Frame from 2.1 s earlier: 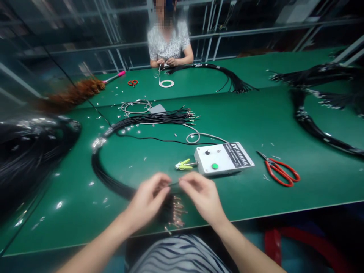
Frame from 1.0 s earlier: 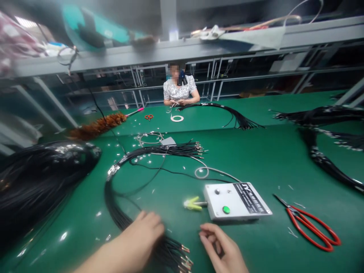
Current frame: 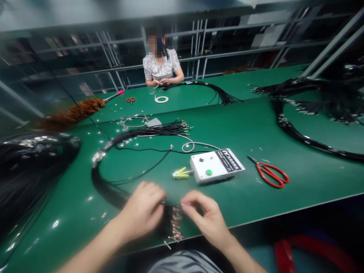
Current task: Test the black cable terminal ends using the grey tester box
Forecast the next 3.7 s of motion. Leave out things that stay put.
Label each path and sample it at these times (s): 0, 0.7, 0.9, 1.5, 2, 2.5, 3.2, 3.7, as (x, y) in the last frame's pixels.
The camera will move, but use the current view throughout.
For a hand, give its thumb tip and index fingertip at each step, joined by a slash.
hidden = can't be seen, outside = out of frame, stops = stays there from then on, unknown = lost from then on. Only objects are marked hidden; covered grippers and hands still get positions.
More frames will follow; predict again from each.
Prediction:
black cable with stripped end: (167, 204) (175, 192) (174, 190) (173, 189) (175, 191) (174, 188) (153, 180) (155, 179)
left hand: (160, 203)/(166, 204) (175, 199)/(181, 202) (173, 197)/(177, 199) (174, 197)/(177, 196) (176, 192)/(176, 195) (174, 190)/(177, 198) (168, 174)/(170, 180) (169, 173)/(171, 178)
right hand: (183, 204)/(181, 204) (182, 190)/(182, 190) (182, 193)/(182, 192) (177, 191)/(176, 196) (178, 192)/(179, 199) (179, 195)/(181, 192) (182, 173)/(186, 175) (183, 171)/(186, 174)

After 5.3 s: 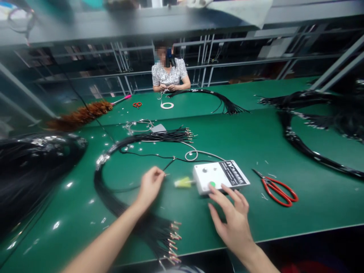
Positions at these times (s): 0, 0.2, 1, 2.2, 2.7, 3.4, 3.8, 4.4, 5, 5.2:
black cable with stripped end: (148, 186) (149, 167) (134, 151) (128, 171) stops
black cable with stripped end: hidden hidden hidden (163, 213) (171, 206) (169, 203) (168, 203) (168, 200) (168, 201) (169, 205)
left hand: (164, 171)/(164, 175) (166, 155)/(163, 149) (145, 137)/(142, 135) (159, 209)/(162, 213) (172, 204)/(174, 210) (169, 203)/(174, 209) (168, 204)/(173, 207) (167, 202)/(171, 203) (166, 204)/(171, 206) (167, 207)/(172, 210)
right hand: (214, 205)/(208, 197) (208, 218)/(200, 213) (206, 220)/(198, 213) (176, 237)/(166, 221) (182, 198)/(180, 201) (179, 200)/(177, 204) (175, 200)/(175, 203) (171, 203)/(173, 201) (172, 201)/(173, 203) (172, 205)/(174, 208)

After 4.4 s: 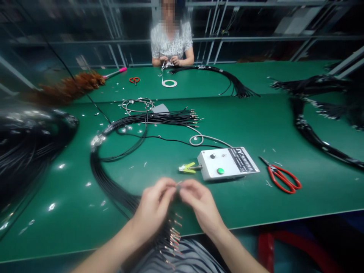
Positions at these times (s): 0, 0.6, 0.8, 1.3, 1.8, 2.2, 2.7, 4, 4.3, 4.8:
black cable with stripped end: (175, 187) (178, 190) (181, 196) (175, 197) (182, 194) (192, 194) (188, 193) (155, 181) (157, 179) (155, 182)
left hand: (174, 189)/(178, 189) (173, 190)/(178, 192) (174, 194)/(180, 197) (170, 192)/(176, 186) (179, 186)/(177, 188) (184, 192)/(185, 184) (182, 185)/(180, 188) (175, 169)/(177, 173) stops
right hand: (179, 190)/(180, 187) (180, 188)/(181, 190) (181, 192)/(182, 195) (173, 195)/(174, 202) (179, 192)/(181, 196) (185, 191)/(186, 195) (183, 189)/(184, 194) (192, 166)/(189, 167) (192, 165)/(189, 167) (205, 170)/(202, 164)

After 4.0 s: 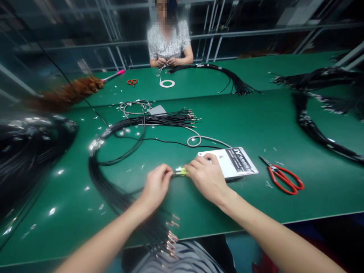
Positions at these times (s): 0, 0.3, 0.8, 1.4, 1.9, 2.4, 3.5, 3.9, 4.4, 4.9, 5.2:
black cable with stripped end: (145, 187) (146, 186) (145, 187) (136, 194) (121, 155) (134, 174) stops
black cable with stripped end: hidden hidden hidden hidden (151, 194) (161, 201) (170, 196) (169, 194) (169, 195) (169, 193) (146, 194)
left hand: (171, 172)/(173, 175) (172, 170)/(175, 174) (172, 170)/(174, 173) (166, 171)/(168, 174) (134, 133)/(134, 125) (172, 205)/(173, 207) (171, 197)/(173, 194) (170, 195)/(172, 190) (172, 193)/(171, 192) (173, 188)/(171, 194) (174, 183)/(174, 191)
right hand: (188, 168)/(186, 169) (189, 167)/(186, 169) (201, 172)/(198, 167) (225, 186)/(219, 184) (201, 210)/(194, 205) (198, 201)/(190, 195) (182, 191)/(180, 193) (175, 193)/(174, 195) (170, 194)/(172, 199) (177, 193)/(177, 187) (184, 182)/(184, 182)

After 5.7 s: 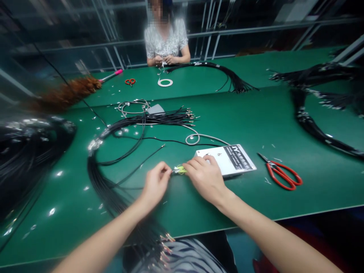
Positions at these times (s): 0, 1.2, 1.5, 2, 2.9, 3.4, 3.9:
black cable with stripped end: (143, 188) (144, 188) (141, 183) (125, 143) (125, 170) stops
black cable with stripped end: hidden hidden hidden (151, 189) (169, 197) (168, 196) (166, 195)
left hand: (172, 170)/(170, 175) (171, 171)/(171, 176) (162, 161)/(162, 165) (131, 122)/(131, 123) (167, 202)/(171, 207) (164, 200)/(167, 209) (164, 199)/(170, 197)
right hand: (188, 167)/(185, 167) (225, 184)/(218, 182) (221, 195)/(216, 188) (210, 205)/(204, 198) (173, 196)/(172, 194) (172, 199)/(172, 195) (168, 198)/(169, 200)

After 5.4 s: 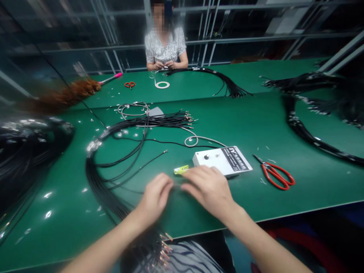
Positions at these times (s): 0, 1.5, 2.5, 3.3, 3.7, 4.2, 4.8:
black cable with stripped end: (145, 193) (143, 192) (138, 188) (131, 171) stops
black cable with stripped end: hidden hidden hidden (161, 229) (167, 216) (162, 204) (157, 200)
left hand: (171, 183)/(175, 189) (171, 170)/(173, 175) (163, 172)/(165, 176) (162, 223)/(164, 229) (164, 213)/(166, 219) (162, 205)/(164, 211) (158, 197)/(160, 205)
right hand: (182, 182)/(183, 176) (185, 168)/(187, 171) (219, 183)/(216, 184) (206, 205)/(200, 201) (180, 212)/(176, 214) (166, 204)/(166, 205) (170, 198)/(170, 206)

